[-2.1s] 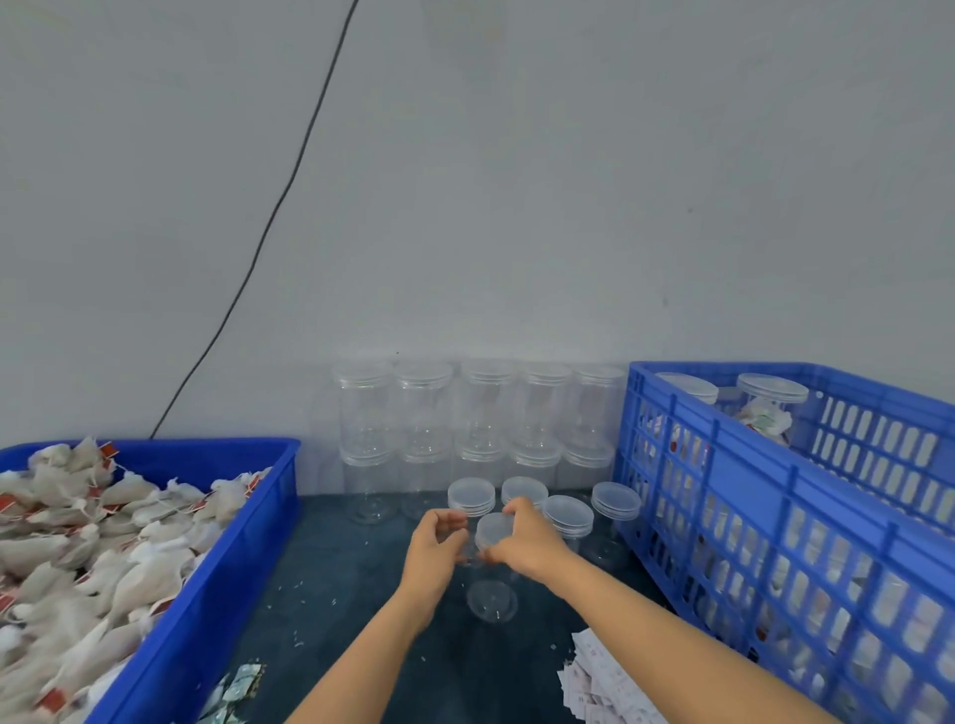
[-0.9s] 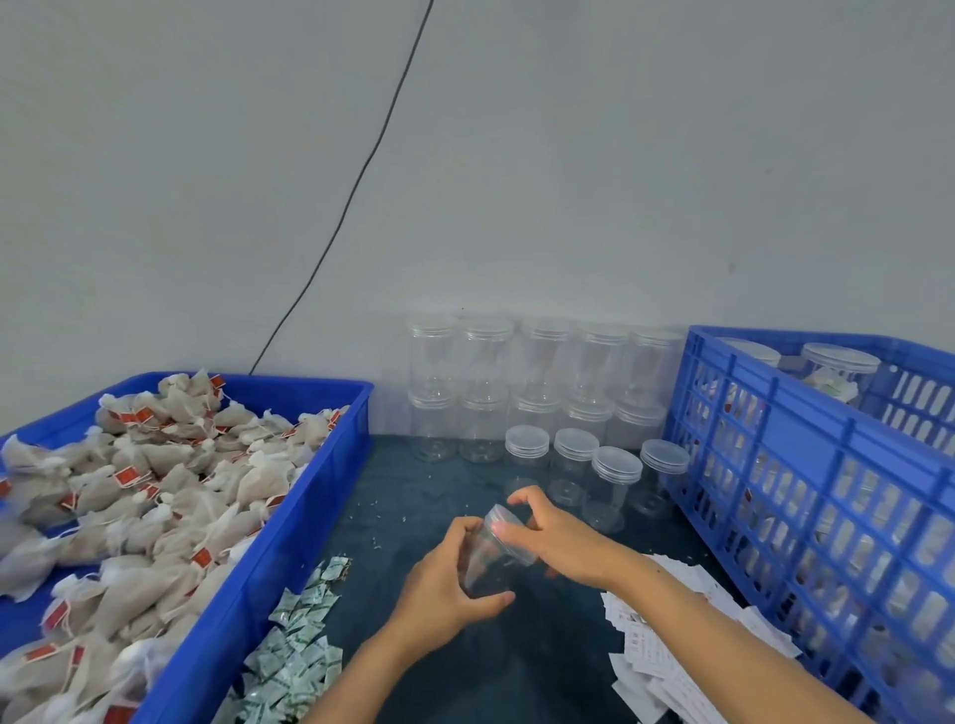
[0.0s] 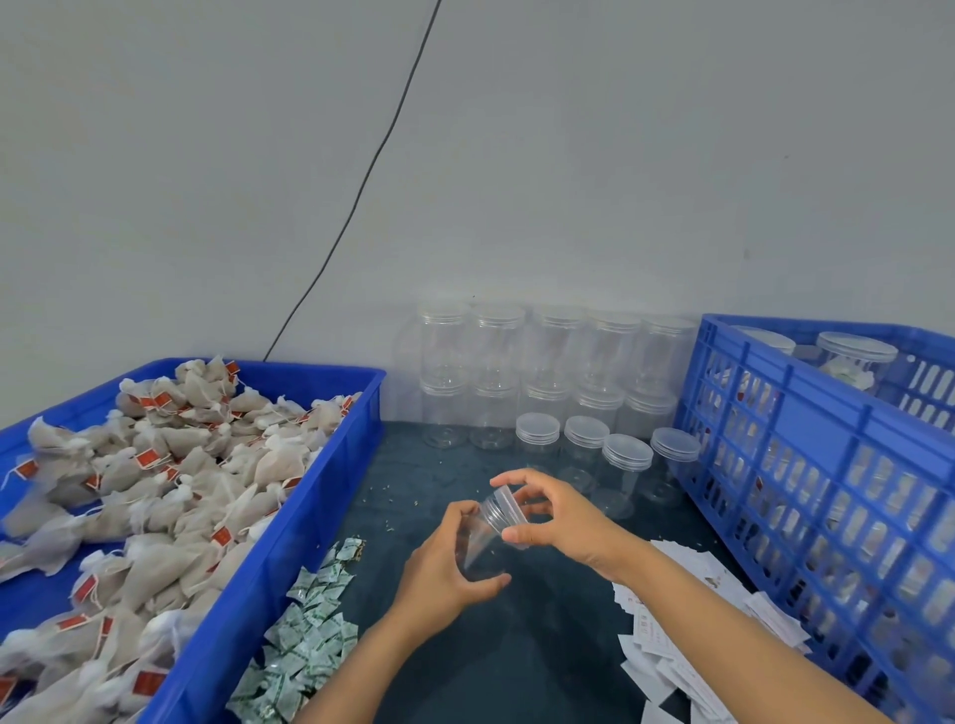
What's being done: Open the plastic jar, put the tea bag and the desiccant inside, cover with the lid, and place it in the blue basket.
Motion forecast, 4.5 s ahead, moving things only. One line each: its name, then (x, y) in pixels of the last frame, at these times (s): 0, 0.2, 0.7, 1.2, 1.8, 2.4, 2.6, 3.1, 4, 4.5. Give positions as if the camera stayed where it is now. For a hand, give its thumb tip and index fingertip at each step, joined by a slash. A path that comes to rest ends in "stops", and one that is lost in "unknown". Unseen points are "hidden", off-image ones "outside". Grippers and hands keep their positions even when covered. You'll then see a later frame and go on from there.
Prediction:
clear plastic jar: (483, 540) (470, 525) (477, 537) (480, 539) (457, 539) stops
clear plastic jar lid: (509, 512) (537, 494) (531, 544) (525, 553) stops
tea bag with red tag: hidden hidden hidden hidden hidden hidden hidden hidden (245, 453) (394, 453)
tea bag with red tag: hidden hidden hidden hidden hidden hidden hidden (211, 448) (199, 413) (356, 379)
tea bag with red tag: hidden hidden hidden hidden hidden hidden hidden hidden (220, 433) (382, 400)
left hand: (516, 579)/(485, 514) (502, 553)/(469, 502) (495, 565)/(461, 516) (497, 564)/(475, 512) (441, 549)/(412, 483) (249, 520)/(242, 486) (254, 533)/(253, 485) (240, 447)/(232, 457) (224, 397)/(242, 403) (381, 370)/(389, 379)
right hand: (497, 533)/(491, 483) (510, 505)/(539, 465) (507, 567)/(545, 524) (508, 552)/(544, 516) (546, 494)/(538, 466) (328, 481)/(296, 464) (327, 487)/(297, 466) (289, 442)/(266, 426) (243, 455)/(242, 461) (399, 418)/(415, 414)

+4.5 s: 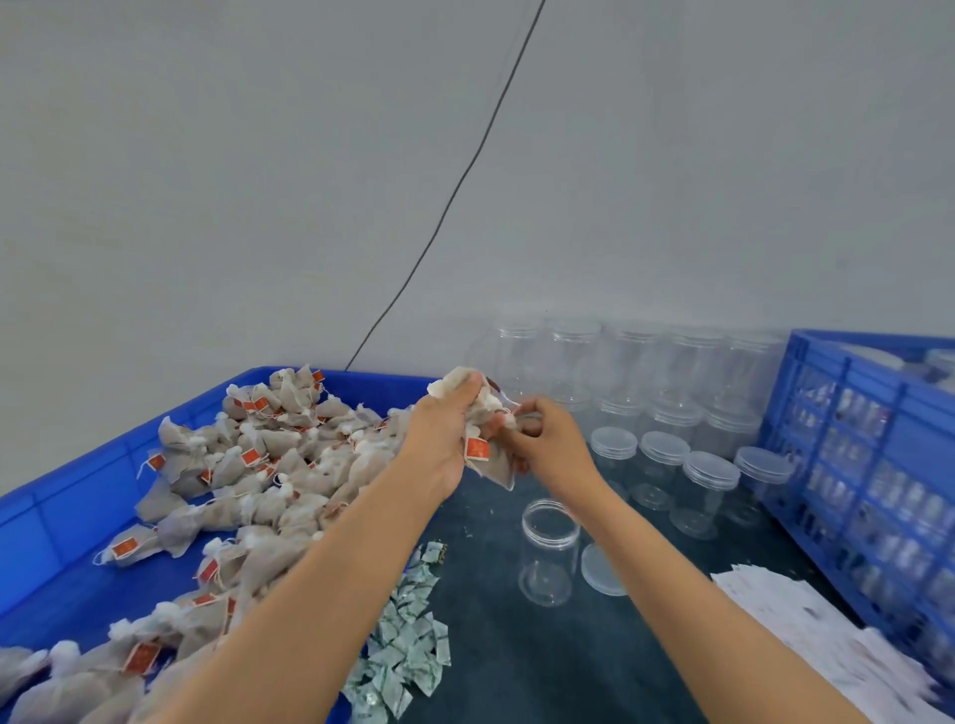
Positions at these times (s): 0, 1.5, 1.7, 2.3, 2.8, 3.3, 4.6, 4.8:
tea bag with red tag: (494, 460) (544, 504) (546, 506) (552, 525) (549, 575) stops
tea bag with red tag: (457, 388) (498, 431) (515, 432) (533, 455) (543, 458) (565, 465) (548, 513) (550, 517)
tea bag with red tag: (480, 409) (509, 452) (525, 458) (536, 479) (542, 485) (539, 470) (531, 463) (531, 465)
left hand: (479, 381)/(488, 390) (505, 422)/(517, 437) (525, 425)/(534, 443) (544, 455)/(548, 460) (556, 462)/(555, 463) (575, 496)/(564, 466) (538, 445)/(542, 452) (541, 446)/(544, 454)
right hand: (493, 427)/(509, 423) (541, 488)/(559, 476) (545, 494)/(559, 485) (568, 502)/(555, 494) (559, 488)/(551, 476) (563, 460)/(572, 462) (568, 492)/(550, 490) (566, 492)/(553, 490)

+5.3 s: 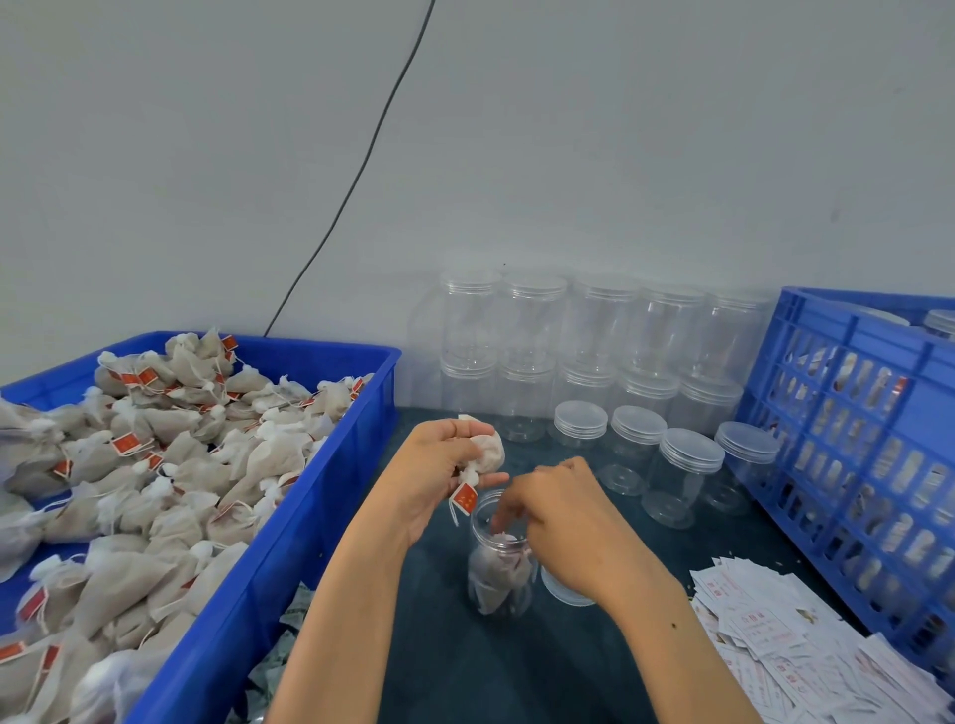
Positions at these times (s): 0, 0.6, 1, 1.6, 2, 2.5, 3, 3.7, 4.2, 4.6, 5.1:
tea bag with red tag: (482, 451) (508, 458) (509, 512) (505, 550) (504, 546) (514, 545) stops
left hand: (481, 455)/(497, 443) (502, 442)/(529, 435) (467, 500)/(487, 457) (505, 568)/(511, 510) (505, 565)/(514, 506) (355, 527)/(381, 510) (344, 562)/(351, 551) (505, 488)/(483, 493) (492, 495)/(478, 488) (453, 507)/(476, 495) (525, 595)/(507, 512)
right hand: (535, 497)/(481, 509) (492, 476)/(489, 441) (509, 475)/(508, 466) (507, 528)/(479, 521) (538, 519)/(491, 518) (561, 477)/(513, 486) (566, 475)/(522, 489) (570, 470)/(531, 476) (558, 483)/(512, 484) (528, 513)/(483, 511) (528, 526)/(484, 505)

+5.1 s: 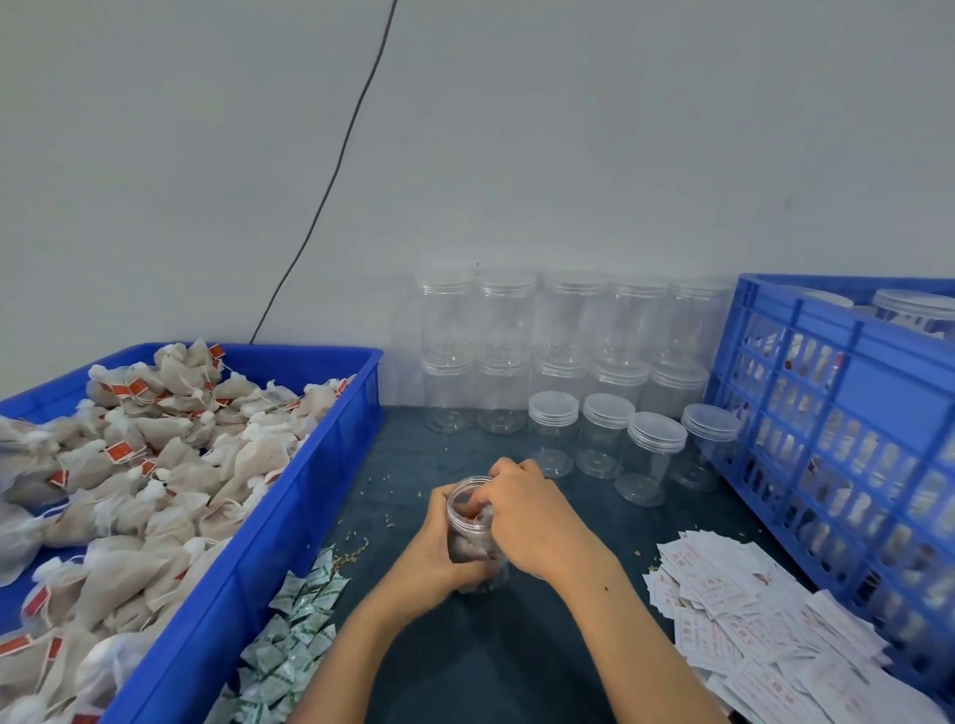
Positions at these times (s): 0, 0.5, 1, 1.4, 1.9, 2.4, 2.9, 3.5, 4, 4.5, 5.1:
clear plastic jar: (476, 537) (483, 523) (476, 517) stops
clear plastic jar lid: (541, 555) (541, 555) (541, 555) (541, 555) (541, 555) (541, 555) (541, 555) (541, 555) (537, 546) (530, 490) (501, 478)
white paper slip with red print: hidden hidden (702, 573) (709, 569) (671, 488) (491, 495) (477, 516) (475, 515) (471, 514) (474, 512) (479, 510)
left hand: (499, 572)/(481, 497) (517, 570)/(480, 504) (508, 559)/(470, 496) (509, 559)/(467, 496) (511, 560)/(470, 498) (514, 556)/(468, 492) (516, 556)/(471, 494) (507, 556)/(463, 498) (505, 555)/(459, 501) (505, 555)/(462, 497) (510, 549)/(473, 484)
right hand: (500, 509)/(460, 492) (657, 497)/(620, 491) (690, 593)/(711, 563) (712, 579)/(711, 561) (678, 471)/(686, 493) (501, 468)/(508, 474) (478, 489)/(487, 486) (537, 438)/(547, 445) (535, 576)/(524, 497) (538, 522)/(506, 430) (502, 520)/(490, 414)

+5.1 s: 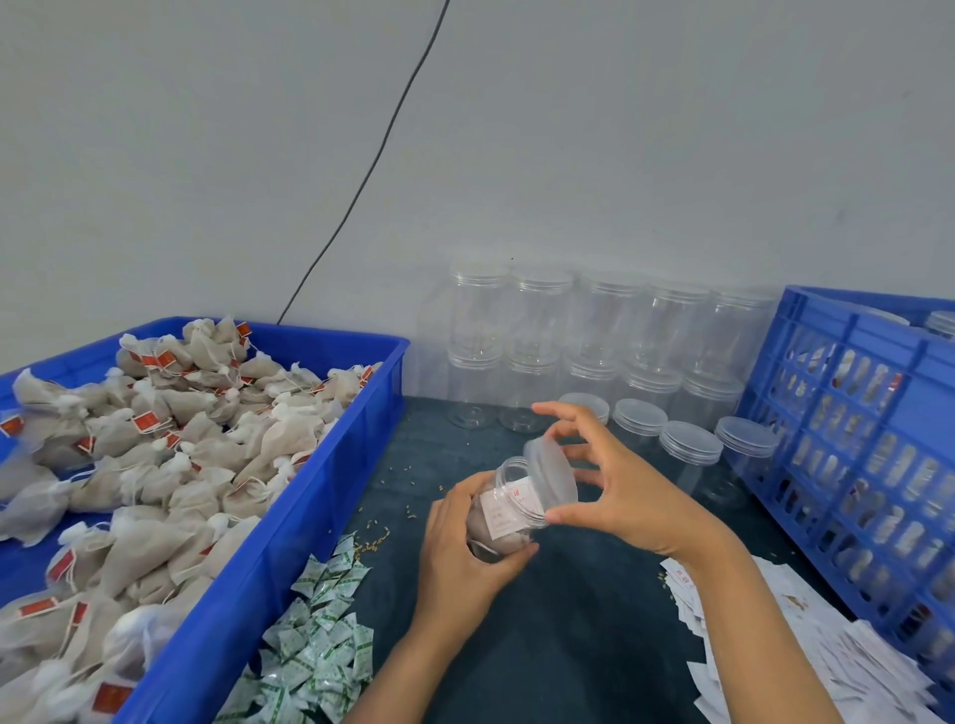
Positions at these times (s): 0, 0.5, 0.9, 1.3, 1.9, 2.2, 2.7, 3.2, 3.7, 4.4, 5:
clear plastic jar: (504, 515) (510, 509) (492, 504) (503, 498) (493, 517) (492, 511) (490, 513) (498, 510) (493, 516) (479, 513) (483, 506)
clear plastic jar lid: (551, 476) (532, 465) (513, 456) (533, 454) (524, 477) (522, 467) (523, 467) (529, 462) (527, 474) (505, 475) (521, 470)
white paper slip with red print: (509, 508) (507, 500) (480, 487) hidden hidden hidden hidden hidden hidden hidden hidden
left hand: (539, 550)/(504, 480) (546, 553)/(488, 501) (468, 478)/(474, 484) (502, 506)/(488, 479) (473, 486)/(520, 502) (468, 482)/(514, 493) (469, 480)/(514, 496) (470, 485)/(515, 499) (477, 490)/(509, 502) (463, 482)/(498, 497) (472, 478)/(489, 494)
right hand: (536, 520)/(530, 410) (515, 496)/(501, 443) (500, 480)/(491, 430) (526, 476)/(512, 424) (518, 507)/(494, 446) (504, 491)/(494, 439) (485, 486)/(471, 438) (497, 466)/(487, 436) (498, 460)/(512, 465) (484, 472)/(487, 457) (498, 448)/(514, 471)

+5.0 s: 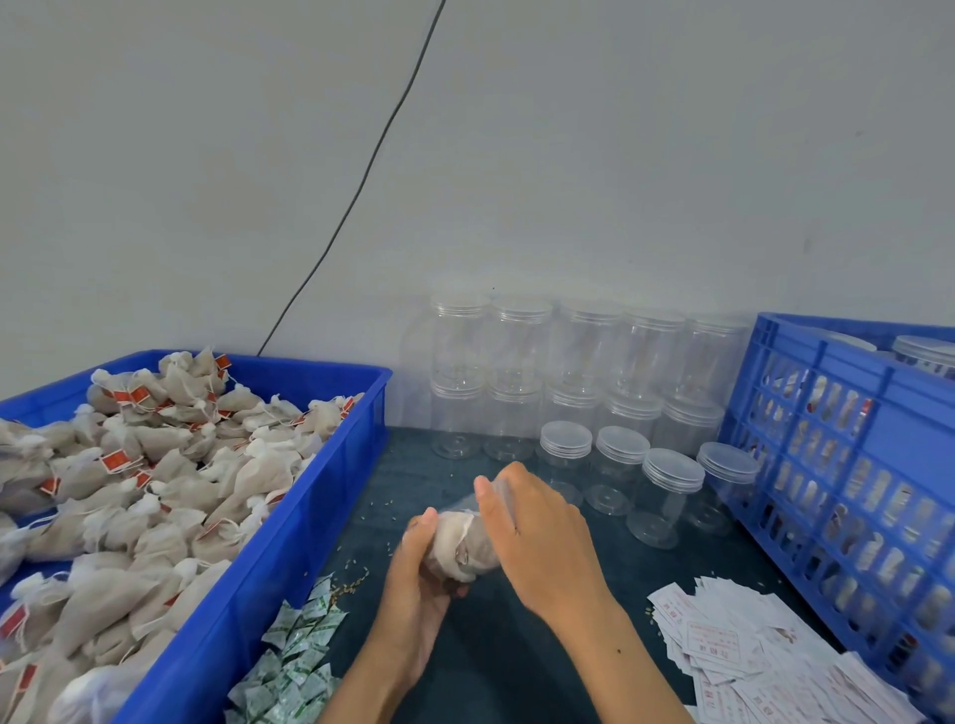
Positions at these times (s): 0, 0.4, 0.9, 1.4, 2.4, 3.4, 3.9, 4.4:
clear plastic jar: (464, 543) (469, 550) (469, 535) (467, 544) (478, 509) outside outside hidden
clear plastic jar lid: (500, 508) (499, 517) (500, 501) (500, 512) (516, 471) outside hidden hidden
left hand: (452, 515)/(470, 530) (461, 521)/(471, 541) (442, 517)/(476, 527) (435, 520)/(460, 527) (480, 538)/(467, 498) outside/(939, 235) (908, 357)/(954, 372) (908, 363)/(894, 390)
right hand: (477, 484)/(495, 507) (492, 497)/(499, 508) (474, 500)/(471, 468) (469, 509)/(484, 492) (489, 477)/(529, 451) (948, 232)/outside outside outside/(948, 419)

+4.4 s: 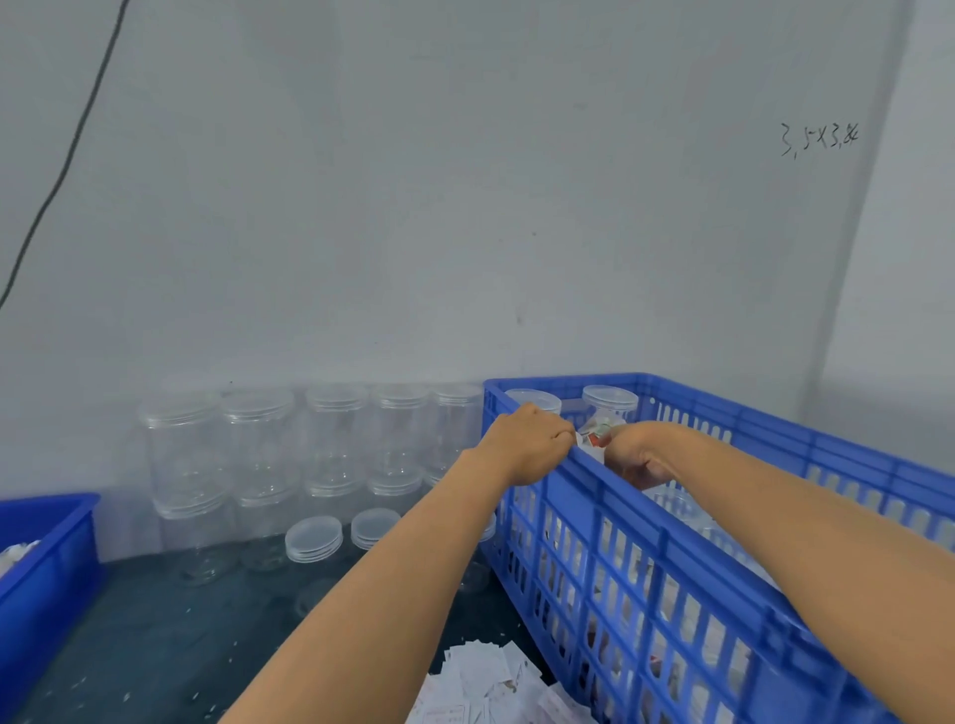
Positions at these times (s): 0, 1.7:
left hand: (557, 427)/(559, 446) (394, 623)/(389, 552)
right hand: (620, 479)/(597, 461) (381, 562)/(425, 513)

